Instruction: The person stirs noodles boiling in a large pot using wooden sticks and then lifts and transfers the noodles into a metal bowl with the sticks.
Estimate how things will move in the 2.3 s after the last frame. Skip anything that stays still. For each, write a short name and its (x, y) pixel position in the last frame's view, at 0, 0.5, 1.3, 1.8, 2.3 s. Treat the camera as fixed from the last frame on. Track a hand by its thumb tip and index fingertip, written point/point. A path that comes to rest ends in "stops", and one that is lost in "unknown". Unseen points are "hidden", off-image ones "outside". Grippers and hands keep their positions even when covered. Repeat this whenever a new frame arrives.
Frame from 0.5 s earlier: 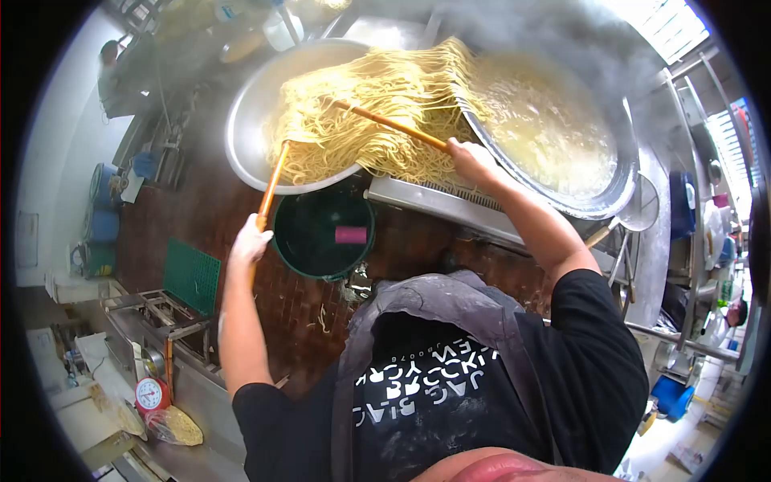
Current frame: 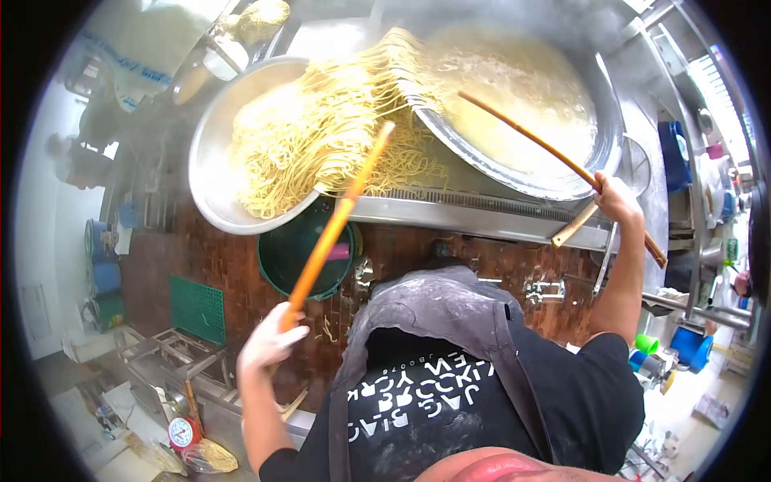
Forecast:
light wooden stick: (331, 233) (394, 178) (242, 296) (263, 300) (333, 233)
darker wooden stick: (572, 166) (481, 162) (453, 207) (492, 265) (415, 236)
mass of yellow noodles: (328, 127) (328, 126) (269, 186) (250, 217) (288, 148)
left hand: (306, 332)/(299, 315) (410, 192)/(401, 193) (241, 346)/(234, 333) (252, 353)/(245, 337) (343, 241)/(335, 234)
right hand: (597, 192)/(593, 180) (496, 197)/(499, 173) (501, 239)/(493, 219) (522, 304)/(524, 293) (413, 264)/(422, 260)

